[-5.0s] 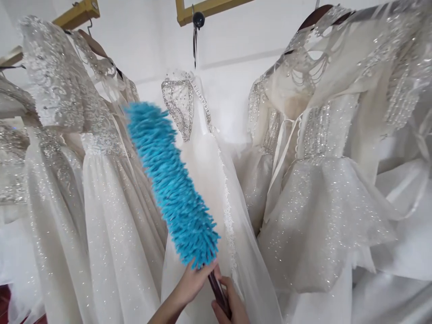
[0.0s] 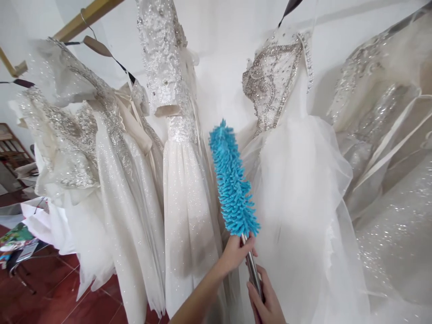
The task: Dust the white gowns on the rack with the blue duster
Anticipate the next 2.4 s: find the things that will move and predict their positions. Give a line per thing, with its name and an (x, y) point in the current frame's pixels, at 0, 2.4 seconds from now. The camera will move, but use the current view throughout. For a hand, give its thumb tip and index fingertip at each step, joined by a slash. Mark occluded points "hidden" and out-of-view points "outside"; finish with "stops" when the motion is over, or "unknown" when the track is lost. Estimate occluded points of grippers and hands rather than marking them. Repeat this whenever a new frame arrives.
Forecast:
blue fluffy duster: (236, 202) (149, 182)
left hand: (256, 237)/(254, 240) (144, 207)/(152, 219)
right hand: (247, 277)/(247, 266) (136, 252)/(148, 239)

